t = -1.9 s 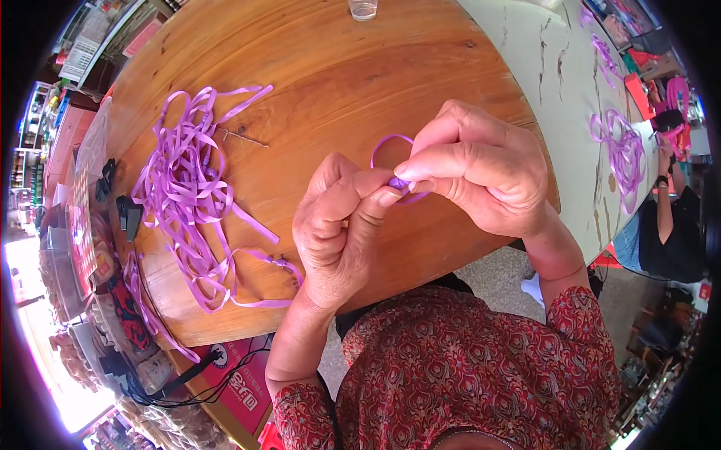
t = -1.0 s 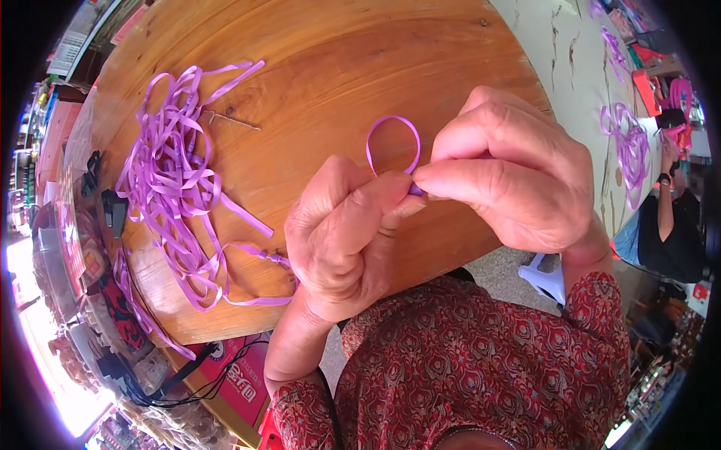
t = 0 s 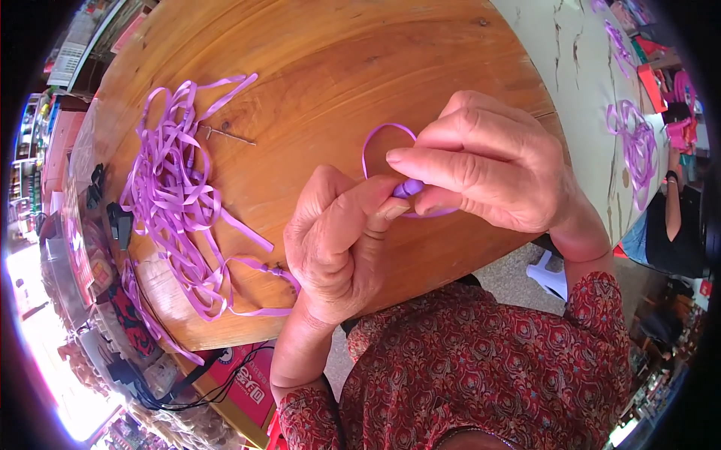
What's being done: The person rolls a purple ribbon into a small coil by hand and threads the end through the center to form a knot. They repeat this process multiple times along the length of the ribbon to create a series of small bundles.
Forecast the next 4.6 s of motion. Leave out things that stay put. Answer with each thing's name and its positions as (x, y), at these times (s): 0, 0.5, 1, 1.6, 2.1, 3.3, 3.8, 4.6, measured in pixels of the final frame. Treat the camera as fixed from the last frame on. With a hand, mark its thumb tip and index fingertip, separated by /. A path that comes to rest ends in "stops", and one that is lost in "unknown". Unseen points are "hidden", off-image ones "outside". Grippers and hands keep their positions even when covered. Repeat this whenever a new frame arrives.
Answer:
purple ribbon loop with bead clasp: (408, 189) (426, 205) (429, 203) (410, 173) (415, 167) (418, 208) (438, 246) (415, 184)
left hand: (408, 200)/(396, 182) (414, 220)/(409, 189) (404, 216)/(411, 197) (403, 181)/(403, 166) (412, 182)/(400, 151) (417, 220)/(409, 202) (411, 259)/(426, 238) (419, 203)/(398, 176)
right hand: (426, 206)/(404, 157) (437, 218)/(441, 188) (439, 211)/(440, 193) (434, 191)/(425, 151) (434, 178)/(429, 146) (432, 218)/(435, 199) (445, 230)/(452, 250) (436, 195)/(423, 194)

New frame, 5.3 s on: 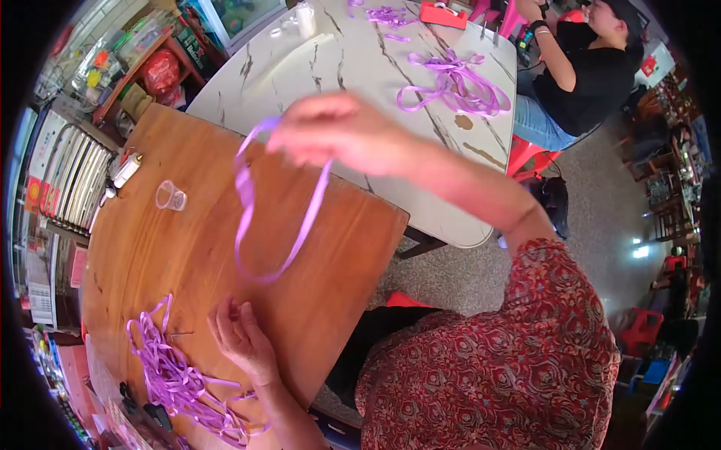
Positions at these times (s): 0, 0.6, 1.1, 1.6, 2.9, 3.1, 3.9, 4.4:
purple ribbon loop with bead clasp: (247, 191) (383, 113) hidden hidden hidden hidden hidden hidden
purple ribbon strand with beads: hidden hidden hidden (152, 341) (214, 309) (206, 349) (203, 327) (194, 342)
left hand: (242, 307)/(229, 295) (243, 302)/(237, 300) (165, 355)/(164, 358) (170, 330)/(166, 339) (208, 319)/(204, 312) (232, 304)/(228, 293) (242, 300)/(238, 299) (223, 302)/(216, 298)
right hand: (286, 133)/(278, 148) (379, 89)/(375, 71) (272, 275)/(260, 271) (288, 287)/(278, 285) (230, 291)/(217, 290) (236, 300)/(222, 302) (260, 298)/(254, 299) (230, 288)/(215, 294)

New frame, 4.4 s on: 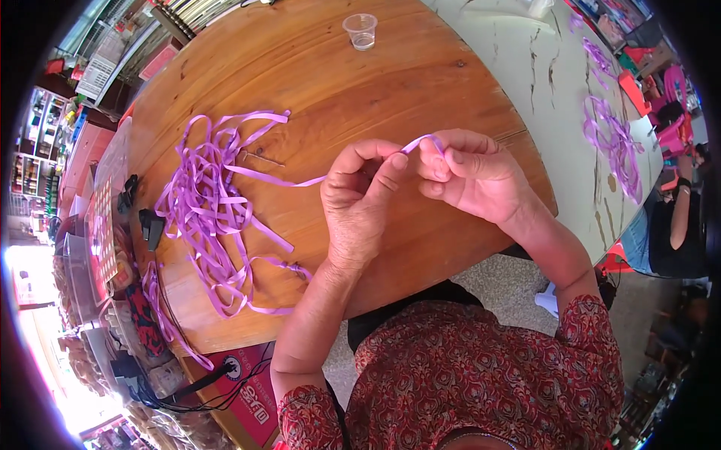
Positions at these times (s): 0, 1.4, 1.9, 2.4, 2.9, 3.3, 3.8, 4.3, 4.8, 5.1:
purple ribbon strand with beads: (313, 181) (317, 179) (310, 178) (313, 175) (318, 173) (321, 170) (326, 169) (334, 169) stops
left hand: (400, 162)/(396, 150) (388, 165)/(392, 159) (385, 162)/(385, 158) (385, 165)/(383, 161) (378, 169)/(381, 158) (377, 168)/(379, 156) (391, 174)/(390, 159) (390, 176)/(398, 164) (390, 176)/(399, 170) (392, 171)/(401, 170)
right hand: (456, 153)/(425, 143) (412, 162)/(396, 151) (402, 158)/(391, 136) (403, 158)/(404, 155) (401, 163)/(396, 156) (403, 164)/(397, 156) (410, 166)/(411, 159) (417, 158)/(417, 152) (419, 146)/(415, 139) (410, 181)/(391, 149)

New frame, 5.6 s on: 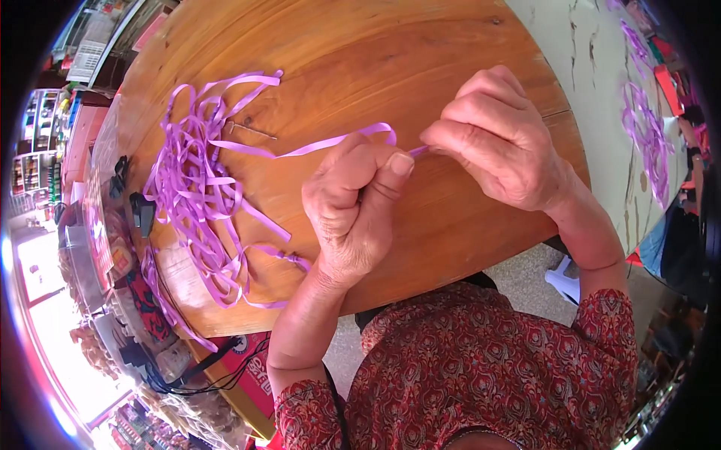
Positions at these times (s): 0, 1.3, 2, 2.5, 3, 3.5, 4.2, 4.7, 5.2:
purple ribbon strand with beads: (327, 143) (307, 152) (323, 143) (333, 143) (319, 155) (316, 154) (322, 154) (320, 155) (329, 152)
left hand: (401, 155)/(396, 166) (407, 146)/(402, 133) (410, 148)/(409, 140) (406, 146)/(412, 144) (413, 147)/(411, 135) (414, 148)/(409, 138) (417, 157)/(412, 143) (410, 160)/(404, 146) (424, 165)/(421, 150)
right hand: (447, 152)/(444, 135) (441, 174)/(420, 158) (430, 149)/(419, 117) (436, 136)/(417, 129) (428, 138)/(411, 108) (436, 136)/(438, 132) (439, 139)/(430, 122) (440, 153)/(438, 145) (450, 143)/(449, 136)

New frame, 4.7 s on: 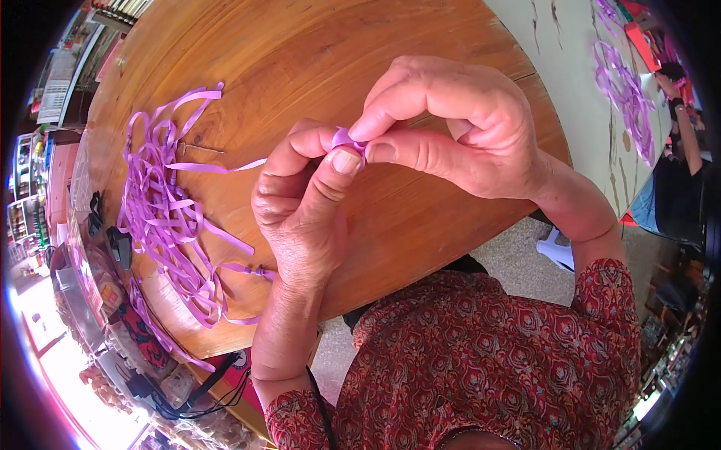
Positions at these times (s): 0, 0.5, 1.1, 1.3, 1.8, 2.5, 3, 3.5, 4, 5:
purple ribbon strand with beads: (250, 166) (262, 160) (265, 158) (269, 157) (259, 162) (217, 197) (293, 157) (309, 116) (268, 130) (270, 126)
left hand: (350, 154)/(341, 140) (368, 156)/(363, 140) (349, 163)/(349, 155) (351, 163)/(350, 156) (349, 161)/(347, 161) (322, 207)/(325, 192) (97, 261)/(100, 244) (166, 182)/(113, 191) (376, 127)/(371, 77) (378, 128)/(370, 126)
right hand: (381, 141)/(373, 133) (393, 128)/(389, 120) (392, 109)/(383, 101) (395, 107)/(370, 75) (399, 152)/(380, 128) (355, 246)/(293, 196) (475, 88)/(461, 75) (429, 103)/(414, 88) (415, 129)/(376, 91) (436, 104)/(414, 99)

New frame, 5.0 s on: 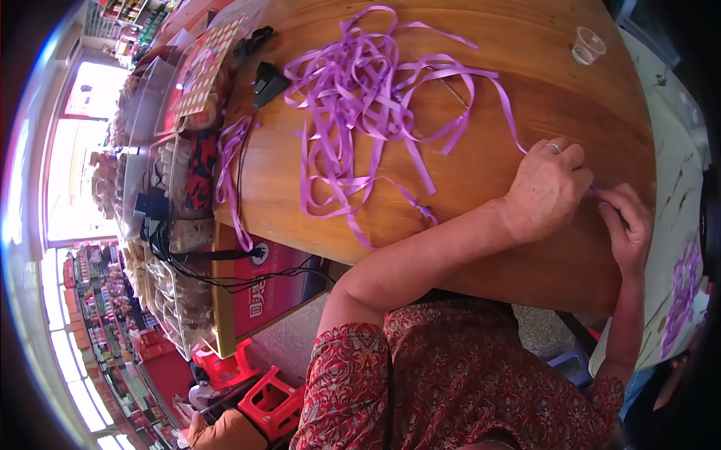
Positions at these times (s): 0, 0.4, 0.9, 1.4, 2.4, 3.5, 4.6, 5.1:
purple ribbon strand with beads: (511, 124) (502, 108) (516, 149) (520, 142) (529, 141) (557, 163) (543, 154) (542, 153)
left hand: (579, 191)/(577, 185) (566, 172)/(563, 162) (596, 198)/(604, 180) (579, 176)/(596, 159) (583, 192)/(584, 192) (566, 172)/(569, 166) (595, 200)/(603, 188) (594, 196)/(601, 188)
right hand: (608, 204)/(603, 191) (621, 193)/(617, 189) (606, 199)/(610, 190) (608, 195)/(615, 188) (597, 213)/(604, 193) (593, 203)/(595, 197) (602, 203)/(609, 184) (596, 205)/(604, 179)

